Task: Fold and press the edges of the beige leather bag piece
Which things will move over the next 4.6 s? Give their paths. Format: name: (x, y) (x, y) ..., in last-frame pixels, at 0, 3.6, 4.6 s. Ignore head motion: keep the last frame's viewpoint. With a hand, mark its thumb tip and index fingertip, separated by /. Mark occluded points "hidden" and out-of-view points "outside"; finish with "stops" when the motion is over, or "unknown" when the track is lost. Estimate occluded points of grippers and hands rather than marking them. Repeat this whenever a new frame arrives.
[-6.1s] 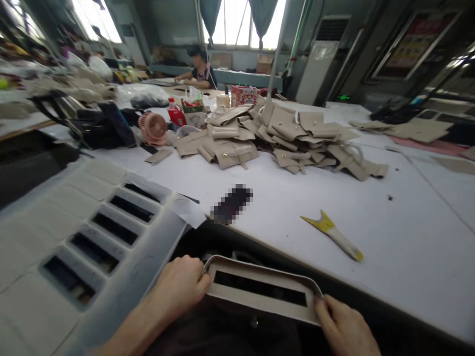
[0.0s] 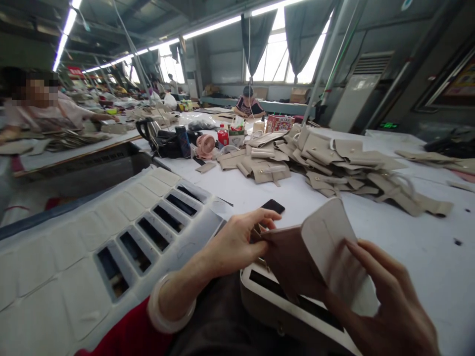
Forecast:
beige leather bag body: (286, 318) (257, 298) (250, 298)
cream rounded base panel: (327, 259) (285, 285) (285, 287)
left hand: (265, 246)/(283, 220) (240, 261)/(254, 259) (246, 264)/(256, 261)

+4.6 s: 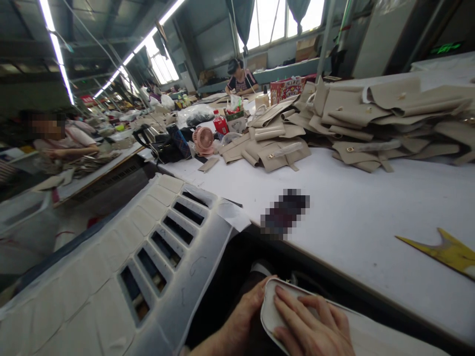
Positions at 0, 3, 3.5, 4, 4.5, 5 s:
beige leather bag body: (276, 342) (346, 316) (330, 304) (330, 304) (323, 301) (321, 300)
cream rounded base panel: (327, 328) (352, 350) (337, 335) (337, 332) (330, 331) (330, 330)
left hand: (264, 290)/(279, 283) outside outside outside outside outside

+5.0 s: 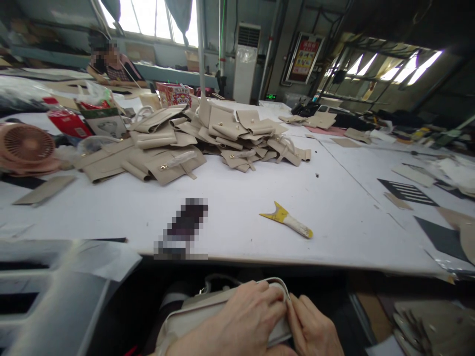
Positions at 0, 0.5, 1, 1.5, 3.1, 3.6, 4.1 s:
beige leather bag body: (217, 299) (216, 298) (214, 295) (217, 292) (231, 295) (231, 297) (231, 300)
cream rounded base panel: (224, 321) (226, 319) (226, 320) (226, 320) (238, 317) (238, 317) (235, 324)
left hand: outside/(287, 320) outside/(291, 319) (258, 346)/(269, 308) (187, 319)/(191, 289) (251, 292)/(265, 287) (250, 303)/(261, 288) (258, 318)/(262, 292)
right hand: (291, 307)/(285, 315) (289, 288)/(293, 307) (278, 292)/(285, 300) (274, 295)/(263, 285) unknown

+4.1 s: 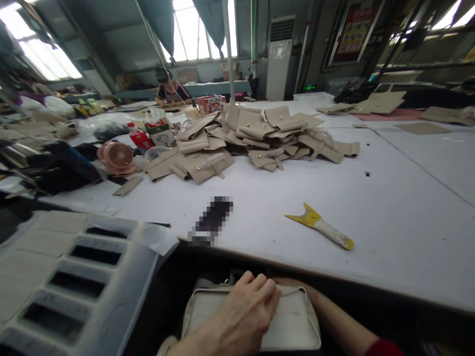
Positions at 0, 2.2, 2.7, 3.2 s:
beige leather bag body: (249, 295) (197, 308) (221, 294) (239, 292)
cream rounded base panel: (251, 318) (204, 329) (225, 320) (236, 318)
right hand: (269, 275)/(264, 285) (192, 293)/(194, 301) (228, 295)/(223, 283) unknown

